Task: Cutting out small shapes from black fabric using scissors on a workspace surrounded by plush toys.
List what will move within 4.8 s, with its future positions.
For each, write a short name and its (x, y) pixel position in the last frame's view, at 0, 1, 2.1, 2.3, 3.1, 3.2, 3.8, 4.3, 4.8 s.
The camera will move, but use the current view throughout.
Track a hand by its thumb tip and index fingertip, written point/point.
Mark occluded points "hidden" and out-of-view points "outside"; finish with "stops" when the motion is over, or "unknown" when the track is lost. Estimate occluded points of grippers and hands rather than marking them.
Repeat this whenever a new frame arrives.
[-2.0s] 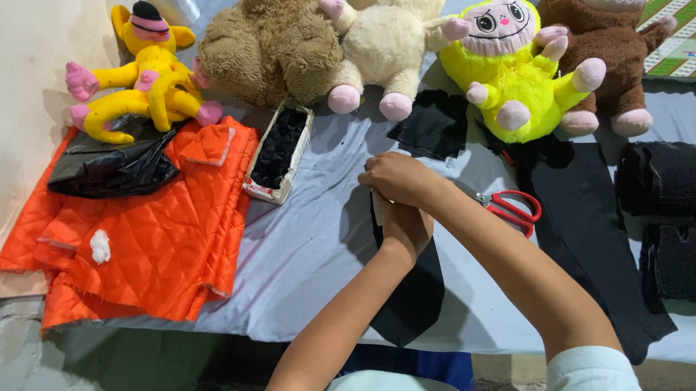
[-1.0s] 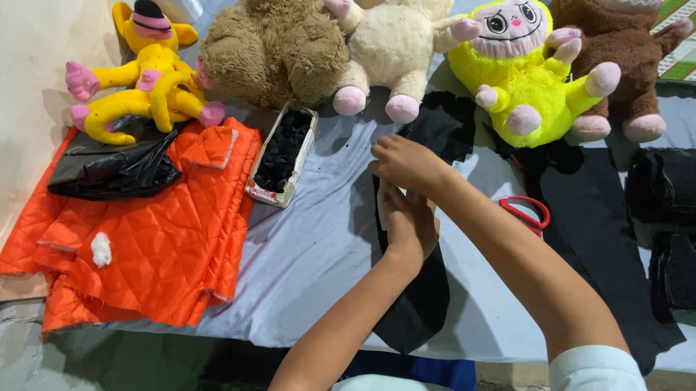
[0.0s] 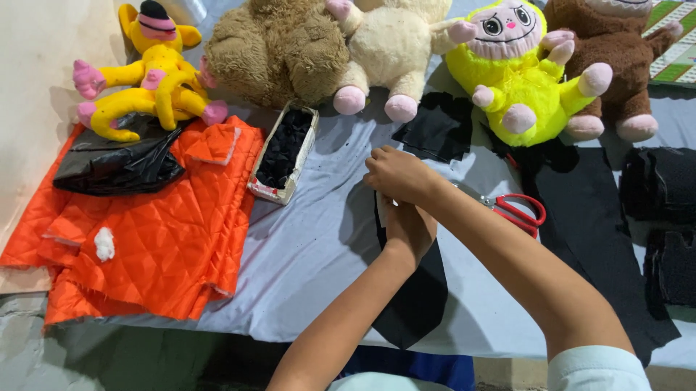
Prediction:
small yellow-green tailor's chalk: hidden (445, 197) hidden hidden (442, 211) (431, 212) (429, 216) (459, 203) (393, 182)
left hand: (413, 212)/(416, 221) (400, 202)/(410, 193) (381, 212)/(410, 197) (381, 211)/(410, 197) (381, 213)/(411, 197) (380, 212)/(410, 198) (377, 210)/(408, 198) (396, 208)/(416, 194) (426, 215)/(415, 190)
right hand: (383, 175)/(381, 181) (449, 198)/(439, 192) (406, 225)/(403, 227) (422, 224)/(418, 227) (443, 214)/(438, 207) (435, 215)/(432, 209) (437, 216)/(431, 213) (464, 211)/(460, 202) (406, 185)/(398, 177)

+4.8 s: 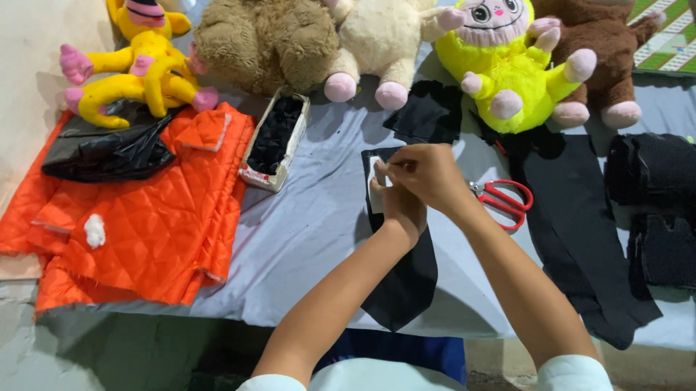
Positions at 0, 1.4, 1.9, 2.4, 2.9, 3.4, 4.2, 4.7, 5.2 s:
white paper pattern template: (376, 185) (376, 185) (376, 185) (376, 185) (376, 185) (390, 193) (374, 144) stops
small yellow-green tailor's chalk: (383, 168) hidden (375, 191) (372, 206) (370, 220) (402, 174) (370, 193) (370, 197) (372, 211)
left hand: (416, 203)/(406, 179) (380, 176)/(400, 175) (373, 173)/(393, 181) (373, 172)/(391, 179) (375, 172)/(383, 181) (392, 187)/(386, 182) (377, 175)/(374, 156) (379, 185)/(375, 155) (379, 184)/(375, 154)
right hand: (396, 171)/(388, 164) (398, 159)/(391, 154) (381, 191)/(379, 186) (377, 191)/(372, 193) (377, 219)/(377, 220) (407, 174)/(404, 171) (376, 194)/(373, 189) (374, 201)/(373, 198) (376, 213)/(376, 212)

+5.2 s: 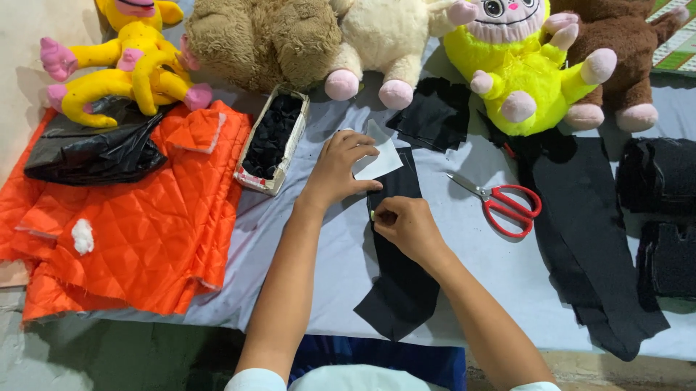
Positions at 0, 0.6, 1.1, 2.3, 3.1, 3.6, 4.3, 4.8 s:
narrow black fabric strip: (396, 253) (396, 253) (408, 254) (411, 247) (407, 248) (412, 244) (388, 233) (392, 235)
white paper pattern template: (378, 155) (349, 179) (325, 177) stops
small yellow-green tailor's chalk: (373, 215) (427, 164) hidden (326, 163) stops
red-handled scissors: (497, 202) (497, 202) (497, 202) (479, 207) (440, 184) (452, 178) (467, 195) (460, 171)
left hand: (380, 186)/(376, 155) (362, 160)/(335, 171) (407, 179)/(413, 170) (389, 165)/(385, 157) (403, 180)/(394, 138) (410, 186)/(425, 173) (392, 177)/(388, 133) (410, 206)/(425, 164)
right hand: (376, 218)/(377, 217) (431, 165)/(431, 160) (410, 182)/(407, 176) (479, 216)/(487, 193) (416, 182)/(424, 174) (422, 170)/(434, 163) (447, 194)/(429, 195) (432, 171)/(434, 162)

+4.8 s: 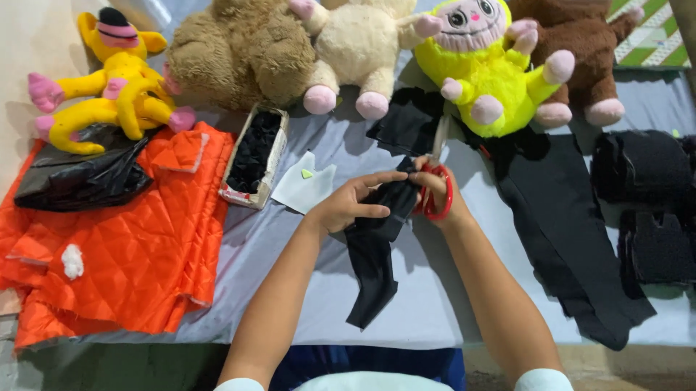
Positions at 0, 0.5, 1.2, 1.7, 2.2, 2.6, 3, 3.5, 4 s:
red-handled scissors: (436, 175) (448, 177) (425, 220) (417, 221) (415, 221) (414, 221) (413, 221) (431, 186) (436, 160)
left hand: (390, 211)/(403, 170) (377, 194)/(381, 168) (378, 192)/(375, 148) (382, 203)/(382, 150) (383, 205)/(381, 149) (380, 205)/(377, 147) (379, 203)/(375, 144) (384, 208)/(378, 143) (375, 177)/(388, 167)
right hand: (412, 176)/(414, 167) (425, 173)/(428, 168) (406, 230)/(414, 234) (394, 231)/(413, 237) (394, 231)/(412, 240) (394, 233)/(411, 242) (393, 230)/(409, 240) (407, 175)/(397, 178) (407, 157)/(410, 156)

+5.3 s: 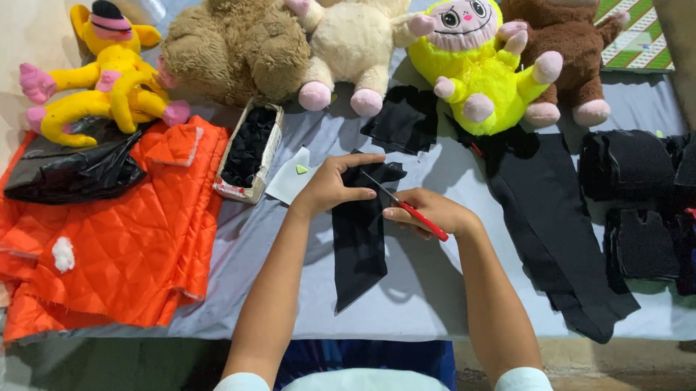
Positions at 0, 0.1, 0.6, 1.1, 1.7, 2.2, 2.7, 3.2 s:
red-handled scissors: (409, 209) (408, 209) (407, 209) (405, 211) (424, 174) (438, 166) (416, 206) (410, 207)
left hand: (377, 196)/(383, 156) (377, 196)/(383, 156) (375, 196)/(380, 156) (373, 197)/(379, 156) (391, 190)/(399, 158) (367, 161)/(375, 150) (366, 171)/(366, 143) (375, 189)/(381, 156)
right hand: (384, 214)/(398, 224) (383, 215)/(397, 226) (382, 216)/(400, 227) (381, 220)/(399, 229) (409, 165)/(396, 163) (411, 163)/(416, 165) (395, 215)/(409, 217) (387, 214)/(399, 218)

